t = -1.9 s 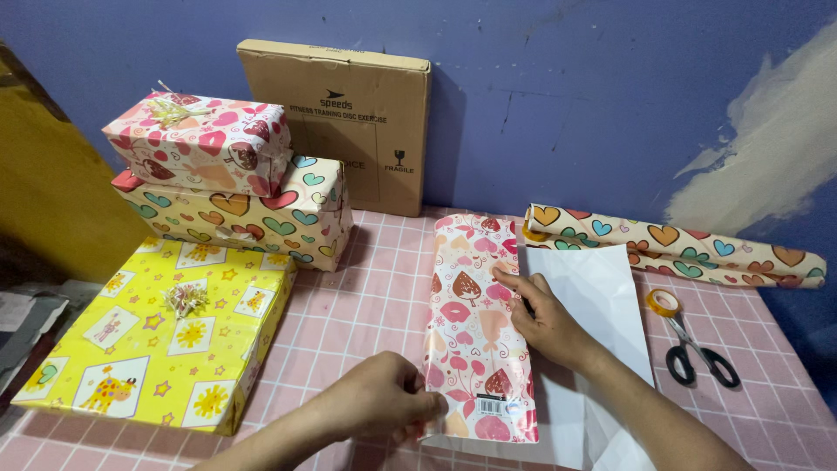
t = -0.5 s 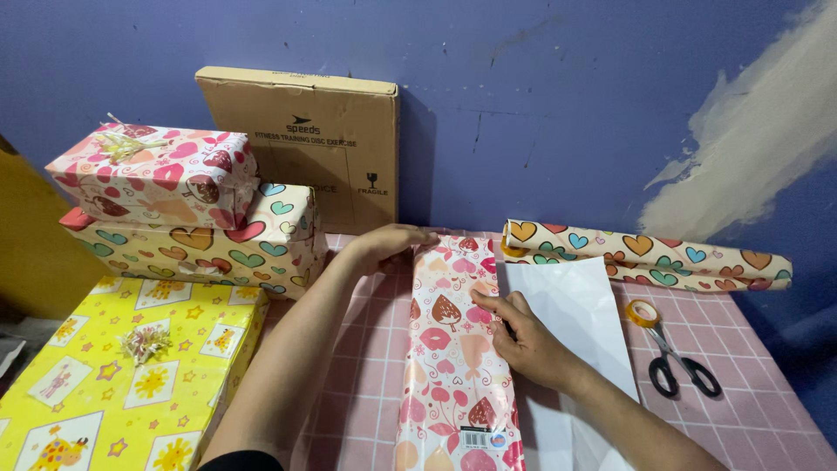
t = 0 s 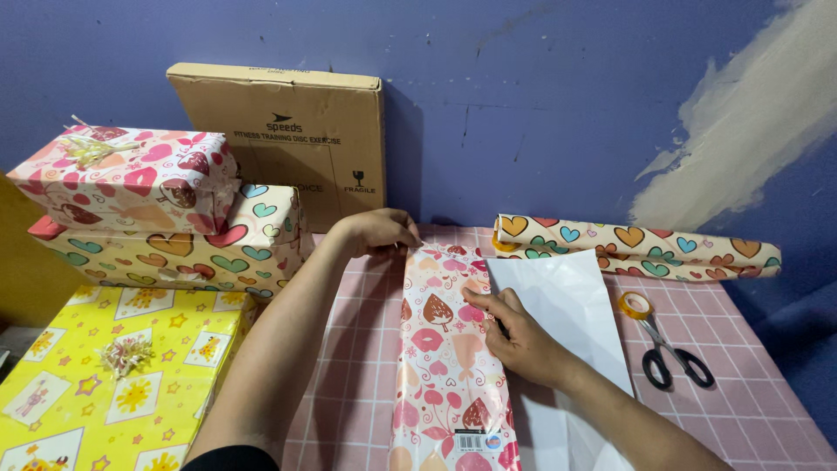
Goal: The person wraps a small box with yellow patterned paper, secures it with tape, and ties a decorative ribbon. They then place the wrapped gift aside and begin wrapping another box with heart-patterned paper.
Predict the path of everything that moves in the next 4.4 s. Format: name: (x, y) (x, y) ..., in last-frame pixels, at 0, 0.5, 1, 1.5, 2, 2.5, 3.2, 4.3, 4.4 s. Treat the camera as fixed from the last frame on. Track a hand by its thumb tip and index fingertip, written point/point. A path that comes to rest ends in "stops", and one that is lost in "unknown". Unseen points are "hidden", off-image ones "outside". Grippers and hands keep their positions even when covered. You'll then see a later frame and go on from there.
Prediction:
pink heart-patterned wrapping paper sheet: (466, 358) (464, 359) (465, 373) (463, 379) (463, 382) (464, 382) (467, 378) (433, 383) (433, 383)
small yellow tape roll: (634, 305) (634, 305) (634, 305) (634, 305) (634, 305) (634, 305) (622, 304) (503, 322) (502, 325)
left hand: (418, 245)/(413, 242) (425, 242)/(415, 224) (476, 346)/(465, 302) (485, 347)/(474, 306) (484, 350)/(474, 310) (485, 353)/(479, 302) (484, 344)/(484, 314) (491, 318)/(498, 305) (489, 317)/(495, 308)
right hand: (485, 326)/(464, 294) (481, 330)/(461, 298) (480, 316)/(487, 297) (500, 325)/(480, 309) (489, 314)/(488, 326) (489, 317)/(491, 329) (624, 317)/(624, 303) (515, 330)/(502, 325) (519, 329)/(505, 327)

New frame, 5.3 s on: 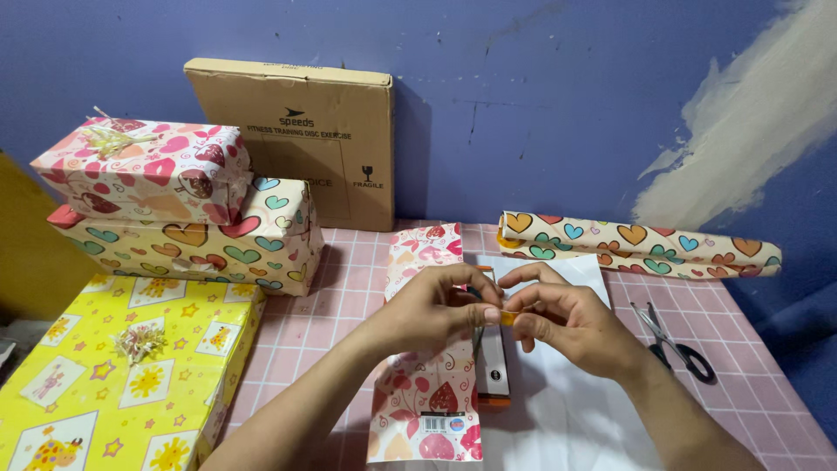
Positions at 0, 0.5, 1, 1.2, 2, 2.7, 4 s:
small yellow tape roll: (507, 317) (510, 323) (502, 328) (495, 332) (499, 311) (511, 285) (498, 298)
left hand: (498, 315)/(495, 310) (498, 323)/(488, 320) (491, 327)/(488, 324) (476, 328)/(478, 326) (478, 319)/(492, 310) (485, 291)/(492, 246) (475, 304)/(468, 273)
right hand: (518, 320)/(507, 319) (518, 321)/(505, 324) (516, 325)/(504, 329) (506, 332)/(496, 335) (523, 313)/(509, 313) (504, 310)/(510, 292) (500, 323)/(500, 310)

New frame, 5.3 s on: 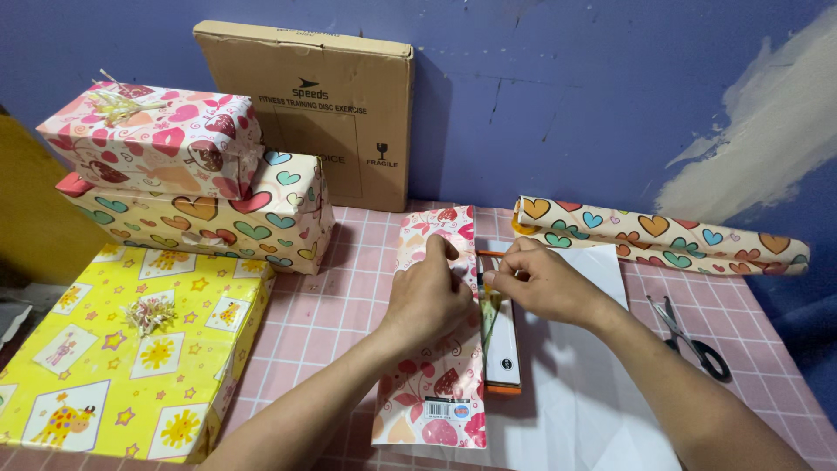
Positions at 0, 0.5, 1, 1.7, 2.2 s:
pink heart-patterned wrapping paper sheet: (452, 351) (449, 349) (463, 341) (487, 355) (484, 358)
small yellow tape roll: (497, 284) (507, 282) (518, 279) (522, 301) (520, 304)
left hand: (461, 284)/(447, 254) (457, 290)/(438, 253) (463, 286)/(453, 261) (493, 327)/(495, 307) (496, 333)/(495, 309)
right hand: (487, 279)/(509, 294) (480, 289)/(510, 298) (491, 285)/(520, 297) (524, 286)/(528, 301) (527, 289)/(533, 305)

